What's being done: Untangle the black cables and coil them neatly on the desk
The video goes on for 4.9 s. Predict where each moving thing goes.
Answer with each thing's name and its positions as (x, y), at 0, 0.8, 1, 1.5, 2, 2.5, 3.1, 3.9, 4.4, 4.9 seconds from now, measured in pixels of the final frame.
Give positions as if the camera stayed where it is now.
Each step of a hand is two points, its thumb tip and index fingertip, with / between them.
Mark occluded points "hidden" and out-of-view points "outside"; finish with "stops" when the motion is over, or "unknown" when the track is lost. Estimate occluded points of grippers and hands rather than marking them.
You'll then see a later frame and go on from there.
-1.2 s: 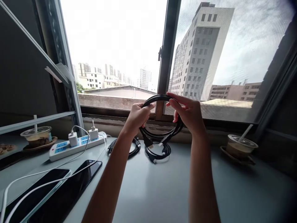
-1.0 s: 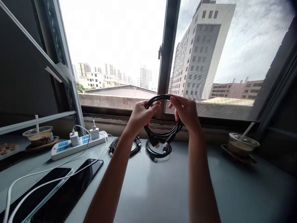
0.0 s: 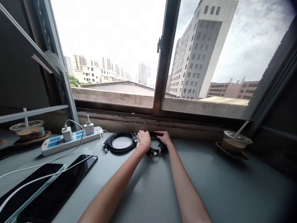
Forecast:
left hand: (146, 136)/(147, 135) (148, 136)/(151, 133) (153, 140)/(155, 135) (154, 143)/(155, 143) (150, 139)/(151, 142) (149, 139)/(150, 142) (151, 143)/(152, 146) (148, 130)/(148, 135) (135, 136)/(130, 141) (135, 133)/(131, 136)
right hand: (155, 134)/(155, 132) (158, 131)/(158, 131) (163, 130)/(162, 130) (164, 130)/(163, 131) (159, 134)/(158, 134) (158, 133)/(158, 133) (158, 133)/(157, 133) (159, 134)/(158, 133) (177, 136)/(175, 131) (176, 135)/(175, 131)

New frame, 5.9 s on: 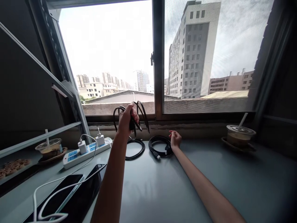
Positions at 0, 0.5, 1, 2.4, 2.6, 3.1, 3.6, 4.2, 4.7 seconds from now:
black HDMI cable: (132, 118) (138, 119) (159, 117) (144, 109) (144, 107) (158, 100) (157, 109) (152, 115) (156, 117)
left hand: (135, 104)/(133, 114) (156, 110)/(150, 129) (144, 107)/(145, 107) (101, 96)/(107, 90) (97, 95)/(102, 90) (116, 100)/(121, 105) unknown
right hand: (172, 130)/(170, 131) (155, 95)/(144, 107) (169, 94)/(169, 100) (190, 94)/(194, 111) (196, 90)/(199, 108) (216, 81)/(214, 74) (208, 93)/(208, 102) (165, 103)/(162, 107) (167, 98)/(166, 92)

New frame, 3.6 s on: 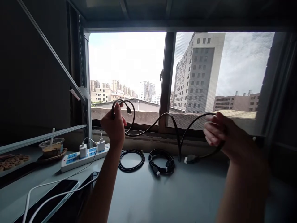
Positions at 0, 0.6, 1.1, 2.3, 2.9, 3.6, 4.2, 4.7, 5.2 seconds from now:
black HDMI cable: (165, 124) (159, 128) (161, 131) (165, 135) (160, 140) (161, 125) (160, 131) (159, 132) (164, 132)
right hand: (214, 114)/(214, 123) (172, 118)/(168, 121) (174, 113)/(173, 107) (169, 133)/(171, 135) (167, 130)/(163, 130) (174, 118)/(171, 116) (169, 119)/(171, 116) (167, 118)/(169, 125) (172, 116)/(171, 123)

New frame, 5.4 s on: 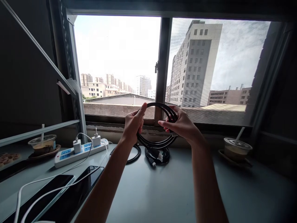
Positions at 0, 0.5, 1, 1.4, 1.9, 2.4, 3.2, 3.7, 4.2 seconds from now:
black HDMI cable: (157, 126) (148, 125) (149, 127) (159, 136) (163, 128) (162, 122) (159, 147) (161, 152) (159, 152)
left hand: (148, 105)/(139, 121) (141, 104)/(132, 117) (145, 108)/(135, 119) (159, 117)/(146, 126) (159, 117)/(154, 122) (150, 123)/(150, 124) (151, 147)/(148, 143) (151, 155)/(148, 148) (151, 148)/(148, 148)
right hand: (160, 121)/(163, 110) (161, 120)/(157, 105) (156, 121)/(156, 115) (154, 121)/(155, 114) (167, 111)/(162, 109) (171, 105)/(169, 101) (162, 141)/(160, 136) (166, 148)/(161, 141) (158, 143)/(158, 141)

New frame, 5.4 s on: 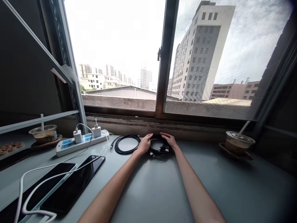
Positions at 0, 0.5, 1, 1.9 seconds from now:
left hand: (149, 139)/(154, 134) (149, 138)/(152, 135) (143, 137)/(146, 140) (146, 137)/(146, 136)
right hand: (162, 133)/(161, 134) (171, 131)/(169, 131) unknown

